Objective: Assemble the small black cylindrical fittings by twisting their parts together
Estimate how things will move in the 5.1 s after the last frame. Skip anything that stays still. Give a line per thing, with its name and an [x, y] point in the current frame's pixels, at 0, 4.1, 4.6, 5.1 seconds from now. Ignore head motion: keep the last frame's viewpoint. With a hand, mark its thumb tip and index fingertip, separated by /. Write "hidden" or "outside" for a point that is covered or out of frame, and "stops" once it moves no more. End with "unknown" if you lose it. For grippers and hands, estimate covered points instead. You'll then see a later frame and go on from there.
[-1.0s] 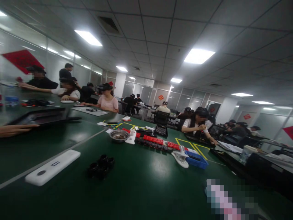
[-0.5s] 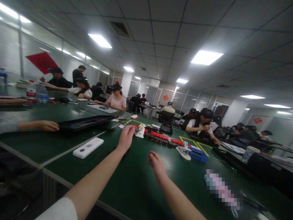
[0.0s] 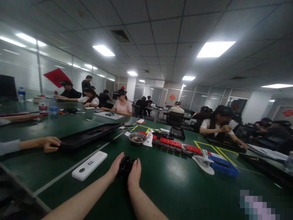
cluster of black cylindrical fittings: [126, 166] [179, 168] stops

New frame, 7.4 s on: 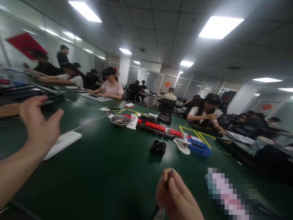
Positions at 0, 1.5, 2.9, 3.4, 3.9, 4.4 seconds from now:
white power bank: [63, 143] [100, 143] [91, 153] [94, 160] [97, 162] [78, 149]
black USB cable: [164, 197] outside outside outside outside [34, 211]
left hand: [63, 111]/[42, 96] [83, 151]/[91, 146] [86, 181]/[84, 163] [87, 180]/[90, 166] [89, 194]/[96, 171] [69, 158]/[76, 154]
right hand: [172, 182]/[165, 187] [91, 190]/[90, 210] [114, 205]/[120, 212] [109, 212]/[109, 218] [109, 209]/outside [147, 214]/[146, 199]

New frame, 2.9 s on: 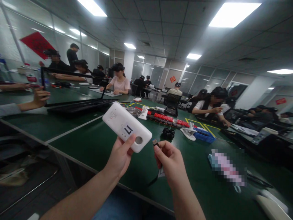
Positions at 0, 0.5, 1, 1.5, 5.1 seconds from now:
white power bank: [127, 126] [129, 131] [131, 133] [110, 128] [114, 124]
black USB cable: [157, 177] [155, 183] [157, 185] [96, 160] hidden
left hand: [136, 134]/[130, 127] [135, 135]/[132, 131] [138, 141]/[136, 134] [110, 131]/[111, 130] [162, 129]/[164, 126]
right hand: [154, 145]/[157, 151] [152, 147]/[151, 152] [150, 150]/[150, 157] [171, 155]/[167, 153] [188, 130]/[188, 128]

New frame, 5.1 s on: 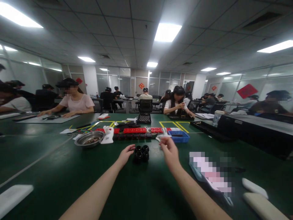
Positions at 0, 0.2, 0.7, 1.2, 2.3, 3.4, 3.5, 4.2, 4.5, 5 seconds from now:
black cylindrical fitting: [138, 150] [138, 150] [138, 150] [134, 148] [146, 217] [130, 213] [130, 214] [136, 211] [138, 210] [138, 211]
left hand: [132, 152]/[135, 145] [133, 155]/[136, 144] [137, 154]/[136, 142] [134, 151]/[134, 143] outside/[147, 206] outside/[144, 204] outside/[143, 211] outside/[140, 208] outside/[142, 204] outside/[143, 202]
right hand: [160, 143]/[160, 140] [156, 146]/[155, 144] [156, 149]/[155, 147] [154, 146]/[155, 148] [160, 169]/[155, 168] outside/[127, 199] [129, 219]/[129, 194] outside/[130, 203] outside/[135, 197] outside/[134, 190]

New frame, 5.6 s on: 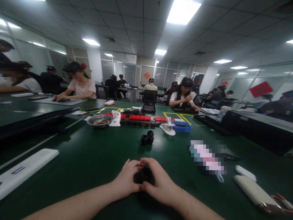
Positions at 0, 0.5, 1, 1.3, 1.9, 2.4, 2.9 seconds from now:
right hand: [148, 183]/[141, 161] [147, 183]/[142, 161] [145, 179]/[141, 162] [143, 178]/[145, 160] [142, 185]/[141, 164] [143, 184]/[142, 172] [142, 186]/[140, 168]

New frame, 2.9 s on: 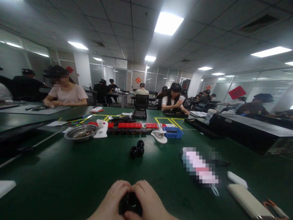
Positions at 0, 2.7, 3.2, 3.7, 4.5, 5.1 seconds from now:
right hand: outside/[126, 194] [133, 216]/[125, 207] [138, 214]/[128, 185] [131, 203]/[130, 197] [138, 215]/[126, 200] [135, 204]/[138, 199]

